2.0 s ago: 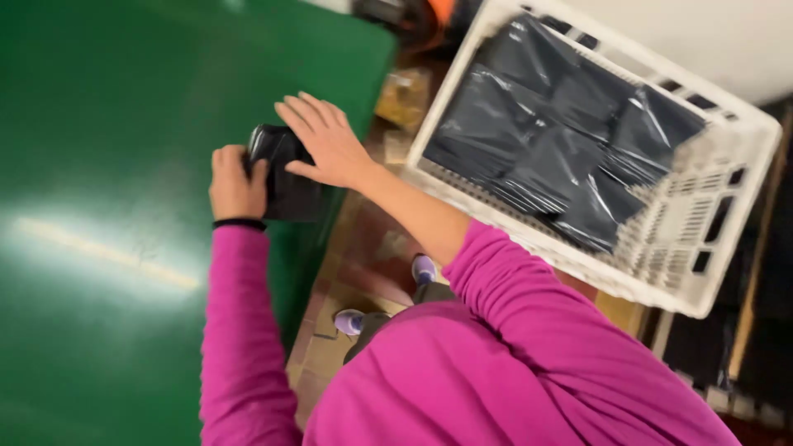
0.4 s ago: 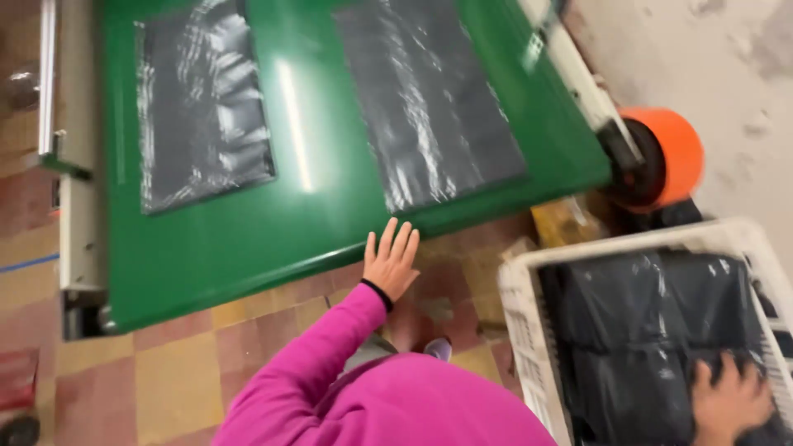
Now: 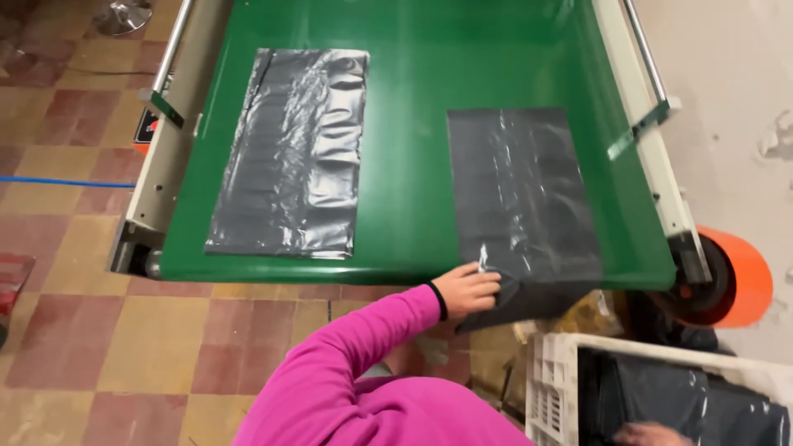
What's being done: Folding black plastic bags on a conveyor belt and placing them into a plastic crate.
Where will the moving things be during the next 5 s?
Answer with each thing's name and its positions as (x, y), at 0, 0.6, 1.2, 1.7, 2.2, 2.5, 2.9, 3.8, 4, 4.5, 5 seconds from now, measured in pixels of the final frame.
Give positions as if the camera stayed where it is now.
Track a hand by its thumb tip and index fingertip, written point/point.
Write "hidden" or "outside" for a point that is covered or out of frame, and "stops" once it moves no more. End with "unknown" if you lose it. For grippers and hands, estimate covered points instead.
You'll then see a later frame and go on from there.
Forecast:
black plastic bag: (523, 211) (486, 229) (480, 220) (478, 221) (477, 222) (476, 226) (464, 242) (469, 241) (471, 241) (462, 254) (472, 246)
left hand: (476, 305)/(486, 300) (439, 261)/(453, 245) (434, 192)/(435, 188) (439, 175)/(426, 177) (445, 176)/(435, 160) (440, 166)/(457, 186) (406, 203)/(410, 204) (420, 254)/(422, 206) (414, 252)/(414, 245) (439, 212)/(433, 223) (422, 233)/(408, 218)

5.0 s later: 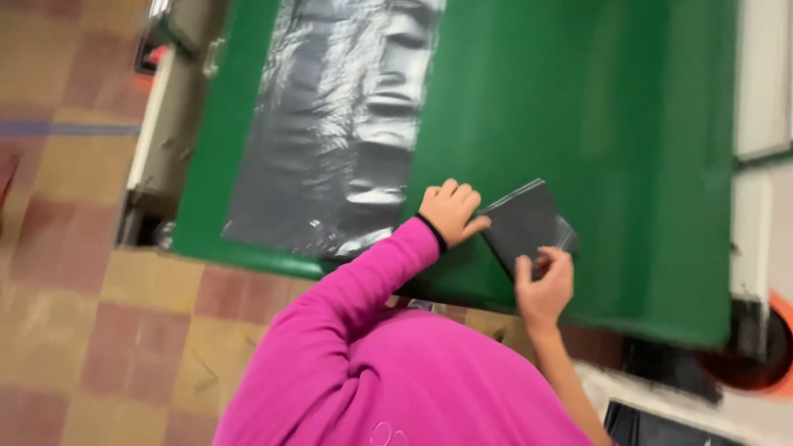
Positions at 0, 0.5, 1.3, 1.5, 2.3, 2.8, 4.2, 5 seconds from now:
black plastic bag: (527, 227) (552, 241) (552, 241) (552, 241) (552, 241) (552, 241) (552, 241) (538, 273)
black plastic bag: (341, 118) (333, 150) (362, 157) (383, 147) (378, 113) (361, 135) (431, 190) (532, 255)
left hand: (485, 224)/(471, 201) (371, 300)/(361, 251) (278, 200)/(280, 189) (313, 79)/(314, 76) (287, 41)/(334, 69) (286, 147)/(273, 112) (420, 168)/(413, 155) (544, 249)/(544, 232)
right hand: (516, 261)/(536, 250) (375, 286)/(366, 247) (448, 213)/(448, 203) (453, 116)/(456, 108) (421, 69)/(421, 56) (398, 161)/(394, 153) (442, 205)/(461, 199) (562, 276)/(637, 267)

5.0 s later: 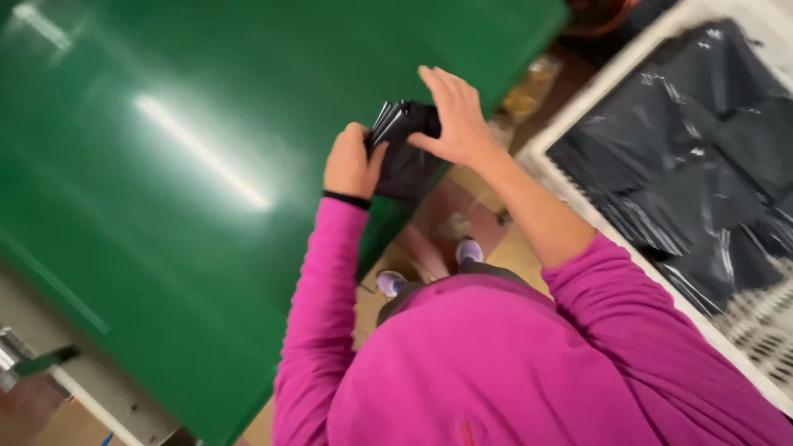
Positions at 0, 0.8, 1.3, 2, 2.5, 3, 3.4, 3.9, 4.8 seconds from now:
black plastic bag: (409, 155) (790, 31) (779, 3) hidden hidden hidden hidden hidden hidden
black plastic bag: (401, 146) outside outside hidden hidden hidden hidden hidden hidden
black plastic bag: hidden (402, 42) (402, 42) (402, 42) (417, 50) (431, 68) (409, 104) (402, 101) (391, 123)
left hand: (383, 142)/(366, 135) (575, 130)/(575, 102) (525, 158)/(512, 128) (486, 175)/(487, 149) (477, 174)/(480, 150) (473, 177)/(479, 148) (380, 152)/(374, 130) (320, 111)/(316, 126) (301, 159)/(335, 132)
right hand: (414, 139)/(427, 69) outside outside outside (490, 167)/(488, 164) (533, 147)/(525, 139) (499, 25)/(487, 20) (420, 27)/(424, 16) (406, 55)/(397, 47)

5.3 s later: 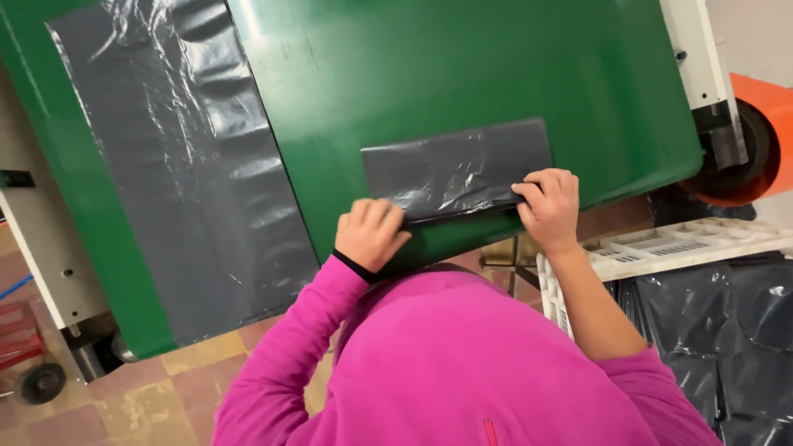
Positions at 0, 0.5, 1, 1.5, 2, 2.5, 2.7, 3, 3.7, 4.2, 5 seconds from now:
black plastic bag: (456, 171) (488, 181) (491, 183) (492, 175) stops
black plastic bag: (183, 161) (183, 161) (183, 161) (183, 161) (191, 190) (242, 169) (259, 137) (264, 152) (251, 131) (235, 172) (316, 171)
left hand: (403, 230)/(396, 206) (453, 238)/(453, 232) (458, 165)/(439, 168) (309, 304)/(260, 266) (238, 336)/(203, 312) (115, 244)/(119, 239) (95, 93)/(93, 93) (115, 90)/(111, 89) (105, 114)/(153, 115) (105, 210)/(89, 184) (236, 156)/(247, 170)
right hand: (523, 199)/(518, 189) (452, 244)/(443, 226) (517, 203)/(503, 199) (320, 300)/(290, 280) (254, 327)/(224, 314) (283, 177)/(277, 170) (226, 55)/(229, 49) (224, 69)/(211, 31) (204, 62)/(197, 44) (243, 201)/(234, 198) (302, 211)/(298, 196)

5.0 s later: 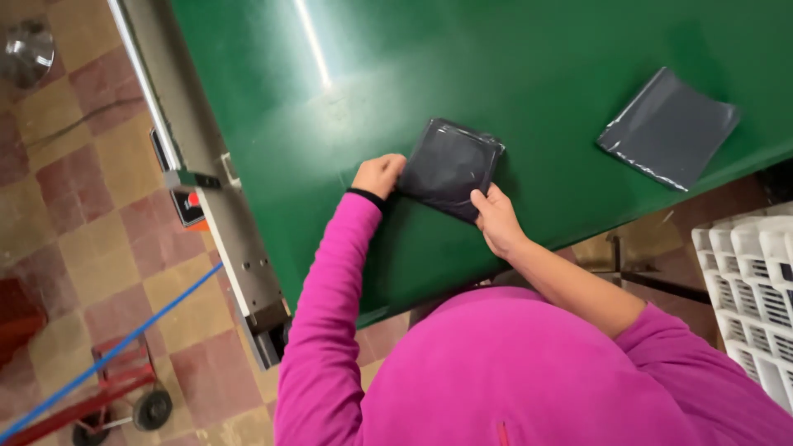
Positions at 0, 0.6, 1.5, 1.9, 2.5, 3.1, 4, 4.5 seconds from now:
black plastic bag: (669, 129) (669, 129) outside outside outside hidden hidden hidden
black plastic bag: (451, 167) (605, 151) (760, 235) outside outside hidden hidden hidden
black plastic bag: hidden hidden hidden outside outside (791, 193) (577, 108) (564, 112)
left hand: (398, 153)/(404, 167) (580, 143)/(572, 132) outside outside (660, 234)/(684, 215) (670, 301)/(700, 275) (498, 69)/(485, 65) (650, 147)/(644, 112)
right hand: (470, 193)/(462, 181) (632, 157)/(673, 134) outside outside outside (644, 323)/(636, 300) (641, 65)/(649, 56) (609, 57)/(613, 23)

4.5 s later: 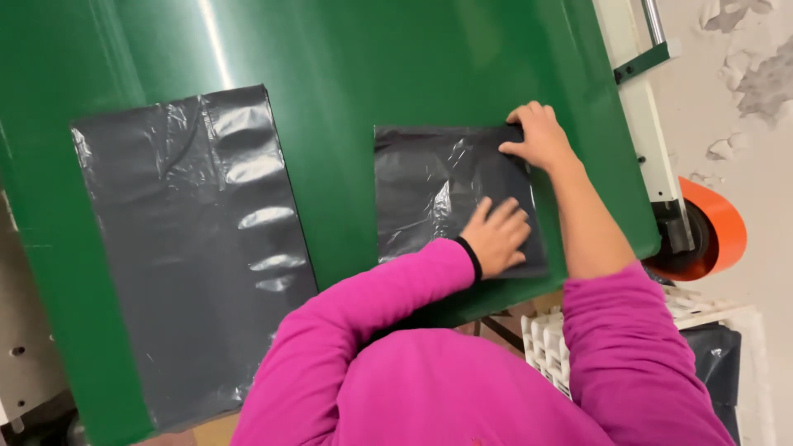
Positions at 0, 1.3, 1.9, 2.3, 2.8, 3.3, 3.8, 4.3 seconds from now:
black plastic bag: (452, 198) (470, 284) (496, 280) (502, 283) (492, 324) stops
black plastic bag: (192, 254) (192, 254) (192, 254) (192, 254) (247, 236) (318, 240) (277, 255) (270, 257)
left hand: (515, 258)/(518, 224) (394, 305)/(398, 296) (468, 251)/(463, 272) (471, 261)/(455, 253) (177, 402)/(169, 414) (217, 406)/(215, 401) (100, 281)/(129, 277) (145, 262)/(135, 261)
right hand: (501, 150)/(512, 120) (511, 317)/(508, 309) (493, 321)/(485, 310) (500, 292)/(522, 298) (338, 409)/(305, 415) (388, 331)/(358, 334) (307, 235)/(305, 212) (290, 219)/(300, 169)

